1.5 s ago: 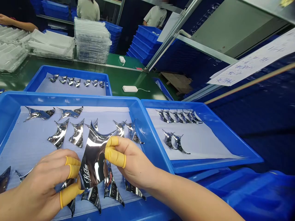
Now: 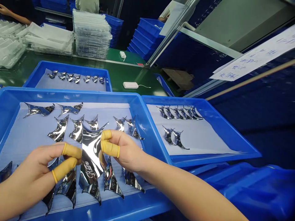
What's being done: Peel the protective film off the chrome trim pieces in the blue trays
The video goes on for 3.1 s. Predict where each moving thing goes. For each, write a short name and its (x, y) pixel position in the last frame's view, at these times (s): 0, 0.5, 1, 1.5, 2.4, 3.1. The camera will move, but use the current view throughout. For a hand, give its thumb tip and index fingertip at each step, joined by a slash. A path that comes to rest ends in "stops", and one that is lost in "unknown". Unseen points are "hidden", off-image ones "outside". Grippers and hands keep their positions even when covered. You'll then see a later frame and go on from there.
chrome trim piece: (92, 155) (89, 159) (90, 161) (90, 159) (84, 162) (116, 126)
left hand: (73, 158)/(82, 160) (80, 156)/(81, 167) (81, 157)/(83, 168) unknown
right hand: (100, 145)/(104, 150) (94, 153)/(94, 153) (94, 159)/(89, 160) (84, 164)/(85, 161) (91, 152)/(93, 159) (113, 120)/(115, 124)

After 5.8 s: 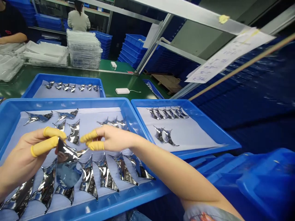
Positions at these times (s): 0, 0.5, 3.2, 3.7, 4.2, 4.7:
chrome trim piece: (69, 163) (70, 158) (82, 147) (80, 150) (82, 144) (77, 153)
left hand: (62, 142)/(63, 140) (63, 139)/(69, 141) unknown
right hand: (89, 146)/(81, 142) (76, 178)/(81, 181) (88, 143)/(93, 150) (84, 145)/(89, 152) (89, 153)/(93, 153) (81, 165)/(87, 160)

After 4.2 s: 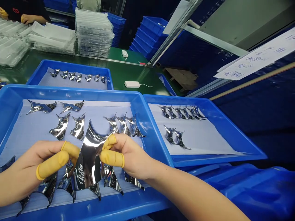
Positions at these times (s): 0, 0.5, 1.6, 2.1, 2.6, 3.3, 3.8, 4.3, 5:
chrome trim piece: (90, 157) (82, 164) (88, 157) (88, 157) (86, 160) (100, 125) (103, 125) stops
chrome trim piece: (78, 126) (78, 126) (78, 126) (78, 126) (78, 126) (78, 128) (86, 132) (70, 171) (93, 159)
right hand: (98, 162)/(100, 157) (86, 175)/(92, 164) (94, 162)/(95, 162) (83, 162)/(83, 168) (91, 155)/(94, 158) (98, 124)/(100, 124) (103, 134)/(102, 136) (77, 194)/(84, 181) (86, 199)/(100, 185)

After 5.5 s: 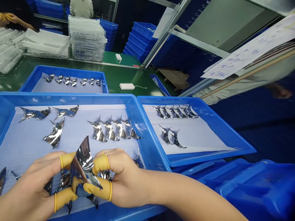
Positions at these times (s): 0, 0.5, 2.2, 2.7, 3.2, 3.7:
chrome trim piece: (84, 167) (86, 175) (86, 158) (82, 163) (80, 165) (78, 166)
left hand: (76, 187)/(80, 161) (72, 170)/(83, 154) (71, 189)/(74, 189) unknown
right hand: (83, 187)/(89, 193) (81, 184)/(89, 187) (90, 148)/(97, 152) (84, 151)/(91, 154) (86, 162)/(91, 164) (83, 168)/(84, 169)

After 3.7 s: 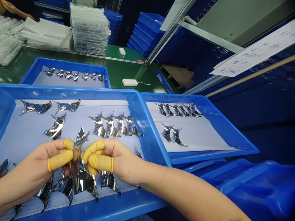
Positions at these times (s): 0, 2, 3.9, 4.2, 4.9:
chrome trim piece: (81, 163) (79, 161) (82, 146) (96, 128) (82, 126)
left hand: (76, 152)/(78, 161) (71, 157)/(70, 157) (71, 155)/(76, 154) (55, 121)/(56, 120) (69, 116)/(63, 117)
right hand: (85, 164)/(86, 165) (78, 165)/(88, 162) (90, 146)/(88, 151) (95, 129)/(97, 132) (89, 124)/(95, 131)

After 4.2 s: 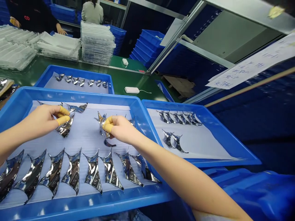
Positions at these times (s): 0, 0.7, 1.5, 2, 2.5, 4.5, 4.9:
chrome trim piece: (104, 128) (90, 125) stops
chrome trim piece: (65, 126) (66, 128) (88, 150) (93, 153) (94, 162) (95, 154) (94, 151)
left hand: (69, 119)/(69, 119) (78, 116)/(72, 117) (81, 135)/(88, 132) (88, 161)/(93, 162) (86, 155)/(97, 152) unknown
right hand: (103, 128)/(105, 131) (97, 124)/(103, 131) (85, 167)/(93, 165) (94, 168)/(101, 172) (94, 163)/(93, 166) (93, 146)/(94, 148) (101, 138)/(103, 147)

